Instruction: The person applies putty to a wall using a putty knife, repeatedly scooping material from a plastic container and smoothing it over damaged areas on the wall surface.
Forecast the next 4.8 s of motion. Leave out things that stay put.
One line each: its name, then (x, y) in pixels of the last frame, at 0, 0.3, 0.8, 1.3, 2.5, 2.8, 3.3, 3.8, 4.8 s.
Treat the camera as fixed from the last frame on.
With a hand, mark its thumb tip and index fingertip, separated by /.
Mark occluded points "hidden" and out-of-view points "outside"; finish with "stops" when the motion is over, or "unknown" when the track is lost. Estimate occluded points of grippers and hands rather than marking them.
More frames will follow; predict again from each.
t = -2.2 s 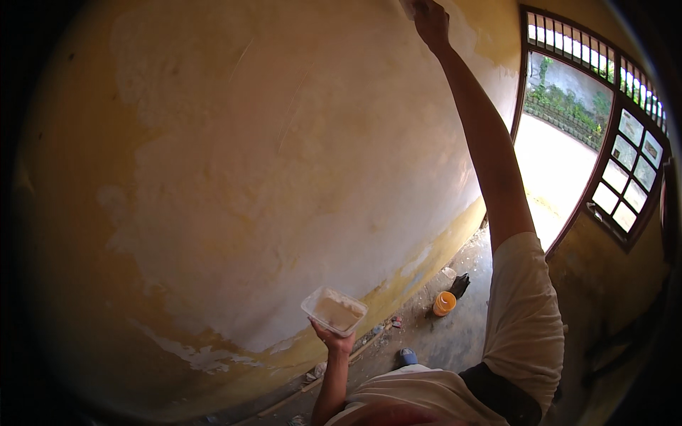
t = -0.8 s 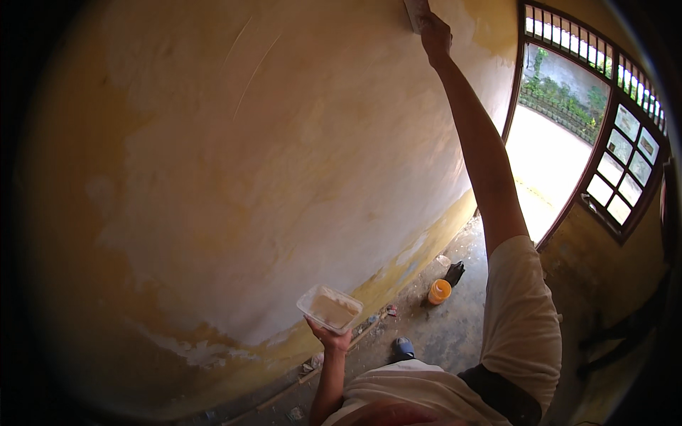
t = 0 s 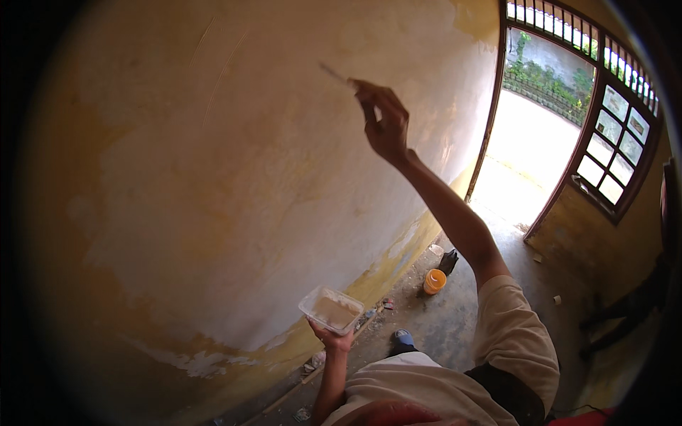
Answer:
clear plastic putty container: (331, 310) (332, 304) (342, 295) (338, 293) (342, 289) (345, 287) (342, 294) (333, 307) (341, 303)
wide reddish putty knife: (341, 78) (424, 12) (372, 76) (352, 31) (361, 70) outside (322, 152) outside (320, 68)
left hand: (308, 314)/(323, 297) (308, 308)/(322, 292) (319, 296)/(332, 282) (317, 297)/(329, 281) (318, 291)/(333, 277) (322, 289)/(336, 274) (318, 294)/(333, 280) (310, 313)/(322, 295) (319, 312)/(327, 292)
right hand: (362, 96)/(355, 88) (425, 22)/(426, 17) (377, 88)/(374, 76) (357, 55)/(355, 41) (371, 79)/(364, 70) (419, 6)/(417, 3) (339, 155)/(328, 152) outside (342, 83)/(329, 70)

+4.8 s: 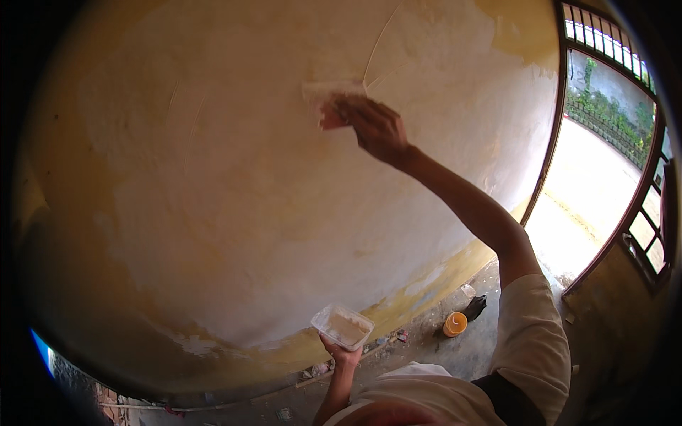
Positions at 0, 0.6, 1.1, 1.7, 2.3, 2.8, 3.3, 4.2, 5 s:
clear plastic putty container: (343, 327) (363, 320) (367, 317) (368, 313) (360, 310) (357, 316) (362, 317) (354, 319) (343, 324)
wide reddish putty knife: (332, 103) outside (383, 85) (380, 69) (375, 50) (327, 36) outside (446, 5) (466, 40)
left hand: (319, 330)/(334, 313) (339, 324)/(353, 307) (341, 314)/(362, 301) (343, 314)/(360, 299) (336, 311)/(351, 296) (334, 318)/(349, 303) (338, 319)/(353, 303) (332, 323)/(346, 306) (321, 326)/(334, 312)
right hand: (358, 118)/(340, 106) (421, 5)/outside (408, 102)/(386, 86) outside (400, 55)/(383, 49) (345, 54)/(333, 44) outside (442, 11)/(443, 12) (472, 40)/(475, 23)

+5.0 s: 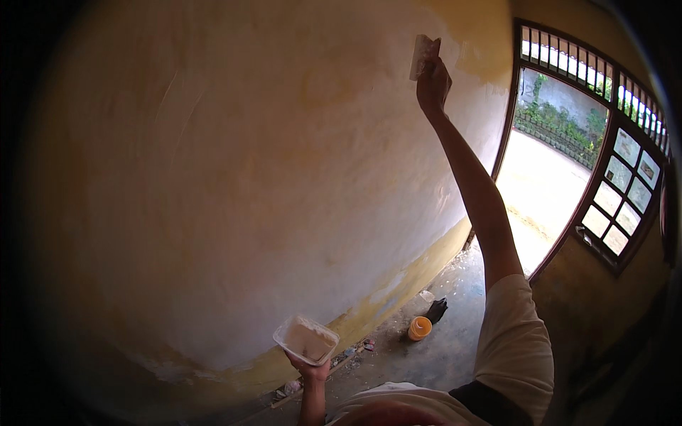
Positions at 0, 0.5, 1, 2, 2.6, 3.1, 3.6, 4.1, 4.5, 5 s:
clear plastic putty container: (307, 340) (300, 344) (306, 342) (287, 352) (262, 372) (254, 383) (258, 376) (265, 377) stops
wide reddish putty knife: (424, 56) (223, 38) (433, 36) outside (162, 309) (185, 136) (269, 299) (285, 347) (258, 187) (195, 257)
left hand: (285, 344)/(296, 329) (281, 345)/(292, 332) (285, 345)/(297, 331) (264, 354)/(276, 341) (238, 377)/(251, 363) (232, 387)/(243, 372) (234, 381)/(247, 364) (239, 381)/(253, 365) (240, 373)/(255, 360) (242, 379)/(257, 365)
right hand: (430, 56)/(435, 40) (235, 65)/(232, 48) (432, 40)/(431, 42) outside (186, 305)/(168, 302) (205, 167)/(190, 155) (283, 300)/(277, 295) (301, 346)/(295, 340) (271, 212)/(266, 189) (216, 275)/(187, 260)

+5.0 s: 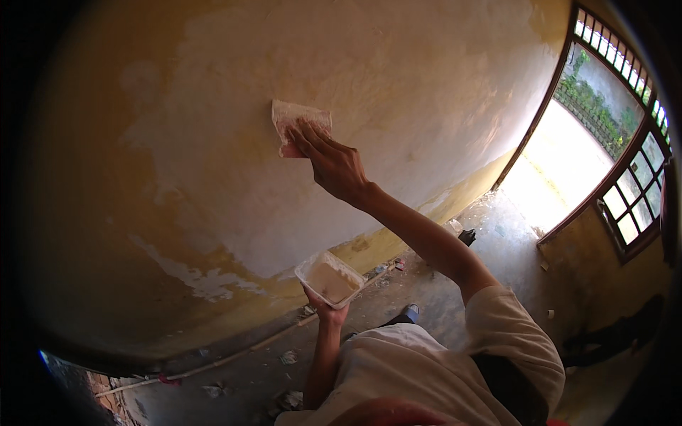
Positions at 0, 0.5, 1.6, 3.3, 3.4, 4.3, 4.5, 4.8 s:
clear plastic putty container: (330, 280) (324, 282) (325, 285) (359, 264) (362, 262) (418, 255) (423, 260) (422, 264)
wide reddish putty knife: (300, 127) (377, 11) (327, 81) (378, 246) (380, 246) (429, 246) (433, 251) (433, 254)
left hand: (304, 282)/(319, 266) (299, 285)/(312, 267) (300, 289)/(313, 272) (331, 260)/(353, 247) (334, 258)/(356, 245) (399, 252)/(411, 243) (403, 257)/(415, 248) (401, 260)/(415, 251)
right hand: (319, 150)/(293, 128) (393, 36)/(381, 13) (339, 105)/(324, 84) (387, 239)/(392, 243) (390, 238)/(395, 242) (435, 241)/(438, 246) (439, 246)/(442, 250) (439, 250)/(442, 252)

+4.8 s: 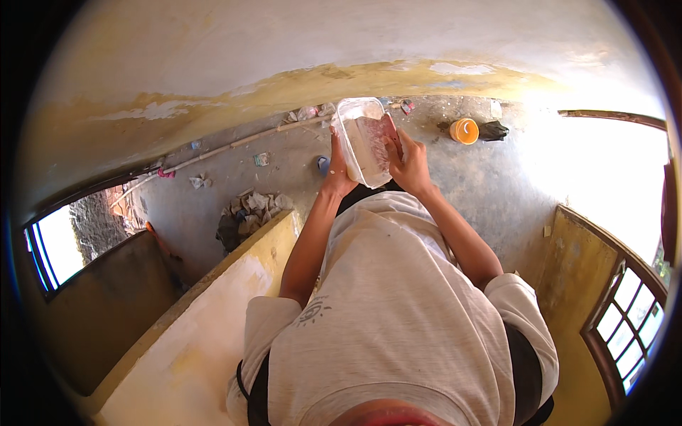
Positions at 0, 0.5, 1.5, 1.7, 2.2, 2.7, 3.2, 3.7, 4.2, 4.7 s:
clear plastic putty container: (362, 143) (355, 142) (350, 126) (350, 123) (313, 120) (272, 113) (265, 130) (231, 131) (237, 126) (220, 143)
wide reddish putty knife: (377, 142) (364, 139) (374, 111) (359, 116) (310, 109) (266, 110) (267, 129) (204, 113) (177, 35) (168, 85)
left hand: (330, 128)/(368, 120) (324, 128)/(362, 120) (314, 116)/(349, 99) (313, 115)/(350, 99) (280, 105)/(315, 94) (241, 101)/(279, 90) (239, 112)/(274, 108) (206, 131)/(229, 114) (210, 131)/(230, 111) (204, 158)/(210, 138)
right hand: (388, 141)/(392, 146) (381, 139)/(386, 141) (386, 109)/(396, 114) (368, 116)/(376, 116) (316, 109)/(325, 106) (270, 110)/(279, 110) (276, 126)/(275, 120) (217, 110)/(210, 109) (200, 28)/(186, 26) (186, 74)/(174, 77)

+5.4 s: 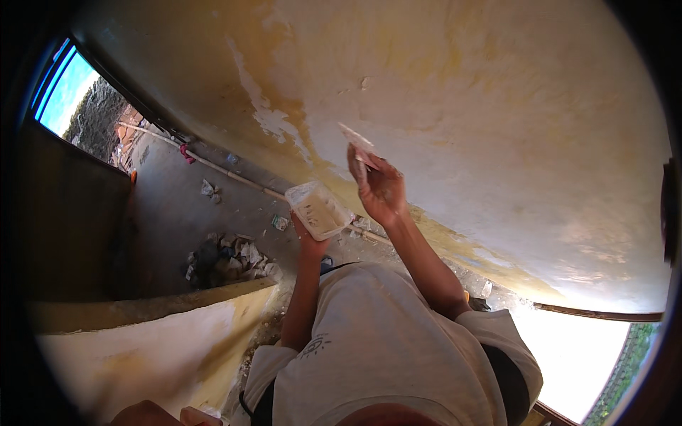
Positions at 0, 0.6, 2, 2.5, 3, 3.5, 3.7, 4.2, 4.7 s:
clear plastic putty container: (319, 210) (323, 214) (299, 207) (300, 207) (310, 208) (325, 217) (324, 220) (325, 223) (335, 225)
wide reddish putty knife: (359, 146) (475, 130) (507, 110) (393, 133) (382, 160) (525, 174) (397, 170) (511, 143) (425, 134)
left hand: (295, 219)/(306, 198) (295, 209)/(313, 195) (278, 194)/(299, 190) (279, 190)/(304, 189) (288, 194)/(312, 191) (300, 204)/(325, 199) (300, 210)/(323, 203) (298, 217)/(317, 206) (309, 219)/(328, 207)
right hand: (379, 155)/(360, 144) (468, 161)/(461, 135) (506, 141)/(505, 109) (419, 151)/(406, 133) (401, 181)/(390, 164) (523, 209)/(518, 181) (412, 186)/(400, 171) (517, 182)/(516, 156) (455, 154)/(448, 141)

